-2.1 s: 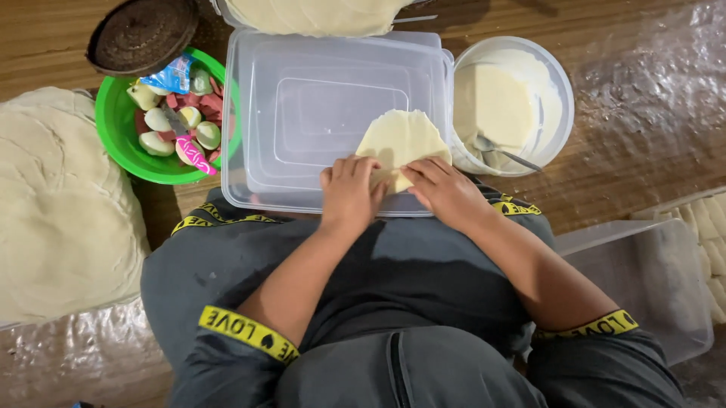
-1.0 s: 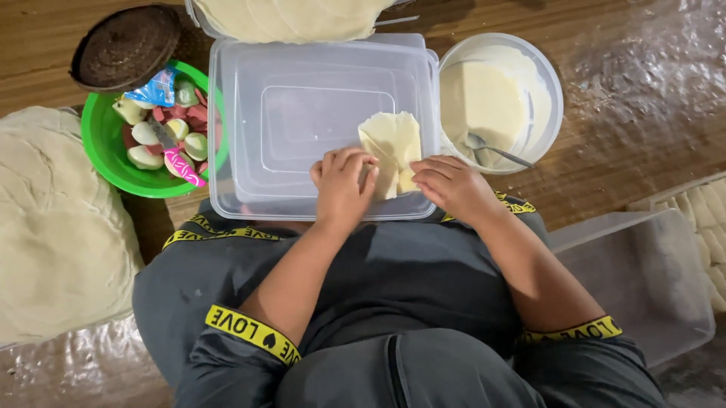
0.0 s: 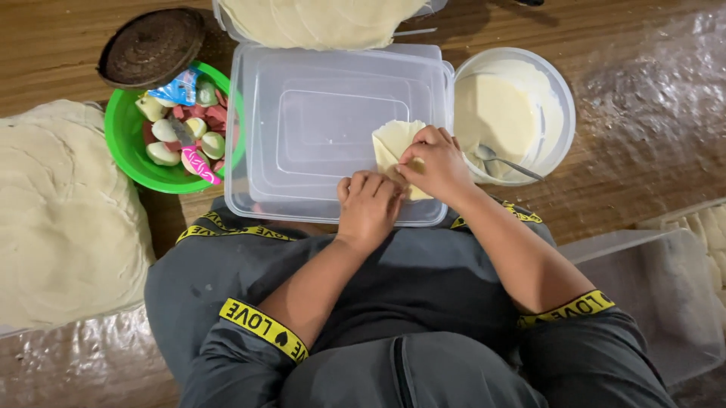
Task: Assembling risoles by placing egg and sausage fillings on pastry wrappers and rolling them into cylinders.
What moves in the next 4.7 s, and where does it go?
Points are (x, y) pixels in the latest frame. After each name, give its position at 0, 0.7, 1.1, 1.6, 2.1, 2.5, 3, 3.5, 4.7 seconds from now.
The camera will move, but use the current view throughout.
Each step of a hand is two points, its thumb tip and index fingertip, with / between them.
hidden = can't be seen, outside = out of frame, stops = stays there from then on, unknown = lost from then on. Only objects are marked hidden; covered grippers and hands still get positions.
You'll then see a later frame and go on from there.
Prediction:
filled pastry wrapper (risole): (399, 158) (404, 158) (407, 157) (412, 146) (415, 145) (416, 125) (415, 124) (401, 125) (624, 311)
left hand: (403, 196)/(397, 190) (411, 213)/(402, 176) (407, 192)/(405, 173) (397, 169)/(395, 153) (392, 166)/(396, 149) (395, 125)/(388, 119) (415, 134)/(420, 113) (375, 114)/(405, 102) (183, 151)/(192, 148)
right hand: (400, 169)/(407, 165) (410, 159)/(412, 158) (425, 194)/(426, 172) (436, 163)/(432, 152) (434, 159)/(423, 139) (443, 139)/(430, 116) (411, 168)/(421, 94) (405, 178)/(416, 107) (621, 328)/(629, 318)

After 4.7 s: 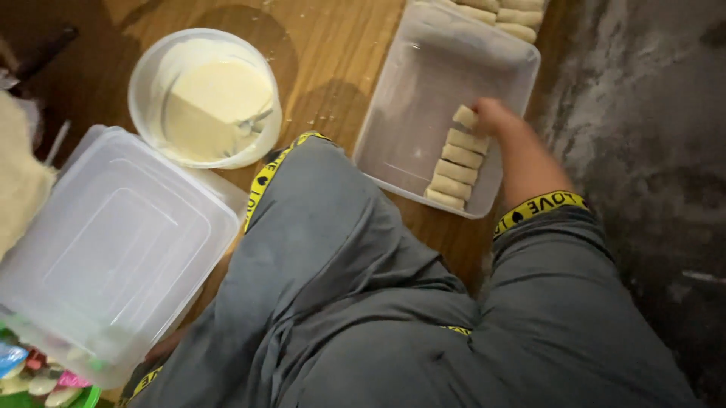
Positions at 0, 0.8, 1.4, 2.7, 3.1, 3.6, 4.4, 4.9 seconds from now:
thin round pastry wrapper: hidden hidden hidden outside outside outside (36, 365) outside
left hand: (24, 407)/(28, 396) outside outside outside outside outside (5, 376)/outside outside/(9, 308)
right hand: (477, 131)/(475, 118) (259, 99)/(244, 76) outside outside outside outside outside (31, 266)/(42, 256)

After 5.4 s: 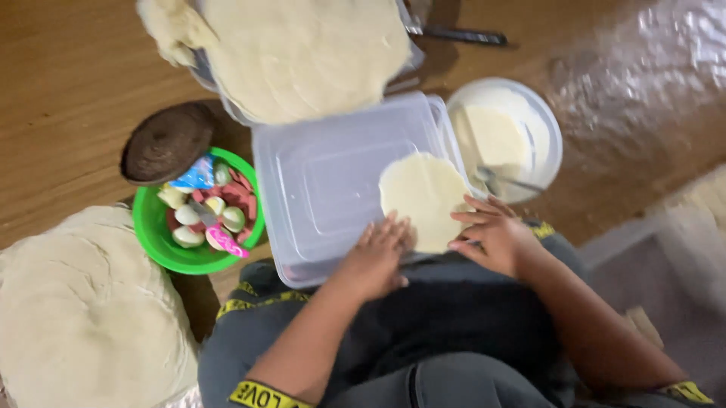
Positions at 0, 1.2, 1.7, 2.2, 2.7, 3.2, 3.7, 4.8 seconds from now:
thin round pastry wrapper: (425, 202) (404, 200) stops
left hand: (405, 283)/(410, 236) (321, 189)/(316, 166) (322, 187)/(317, 165) (324, 190)/(324, 171) (326, 196)/(325, 174) (330, 200)/(330, 180) (330, 200)/(330, 180) (327, 194)/(326, 176)
right hand: (457, 240)/(462, 234) outside outside outside outside outside (329, 7)/outside outside

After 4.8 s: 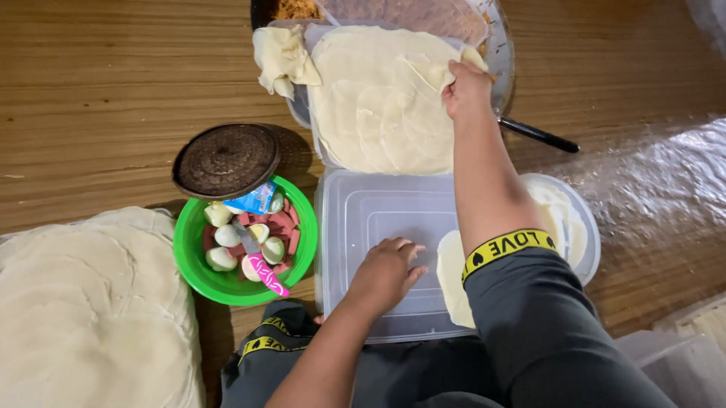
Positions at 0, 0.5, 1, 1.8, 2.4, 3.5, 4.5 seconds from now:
thin round pastry wrapper: (445, 68) (430, 24) (422, 93) (403, 252) (407, 291) (373, 289) (373, 289)
left hand: (421, 269)/(419, 250) (412, 257)/(410, 238) (359, 212)/(349, 197) (390, 254)/(386, 252) (380, 277)/(378, 278) (364, 268)/(360, 253) (356, 247)/(353, 231)
right hand: (454, 65)/(456, 64) (440, 3)/(442, 3) unknown

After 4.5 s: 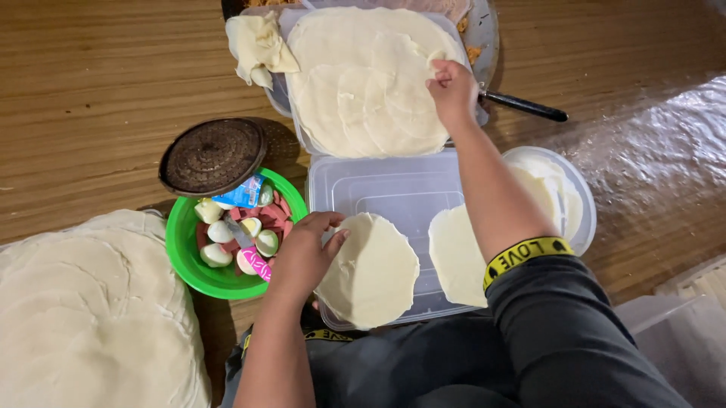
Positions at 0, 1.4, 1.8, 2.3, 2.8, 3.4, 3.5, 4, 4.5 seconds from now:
thin round pastry wrapper: (432, 61) (377, 267) (394, 242) (409, 257) (425, 265) (352, 207) (346, 204) (365, 221) (365, 221)
left hand: (343, 237)/(340, 220) (361, 250)/(346, 234) (338, 265)/(354, 250) (355, 256)/(366, 245) (361, 281)/(380, 265) (320, 236)/(322, 232) (322, 246)/(321, 242) (339, 251)/(335, 239) (334, 228)/(332, 207)
right hand: (432, 85)/(441, 66) (371, 232)/(365, 209) (439, 235)/(422, 226) (461, 240)/(446, 239) (466, 227)/(456, 228) (405, 218)/(399, 218) (398, 226)/(392, 224) (415, 227)/(412, 217) (434, 76)/(453, 61)

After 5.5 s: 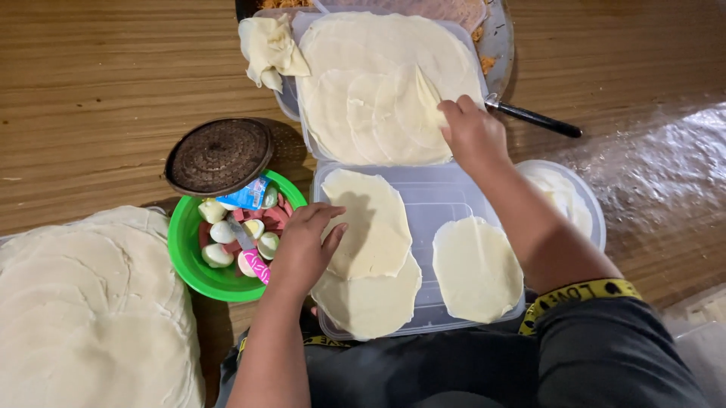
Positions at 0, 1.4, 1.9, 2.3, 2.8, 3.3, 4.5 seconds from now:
thin round pastry wrapper: (433, 101) (430, 241) (467, 192) (456, 194) (457, 218) stops
left hand: (344, 230)/(345, 213) (409, 255)/(409, 251) (490, 233)/(487, 230) (463, 269)/(462, 247) (406, 263)/(402, 241) (396, 256)/(394, 235) (397, 259)/(398, 241)
right hand: (448, 125)/(448, 109) (470, 251)/(467, 243) (535, 234)/(533, 225) (502, 260)/(499, 244) (427, 134)/(431, 101) (413, 96)/(420, 88) (402, 166)/(410, 164)

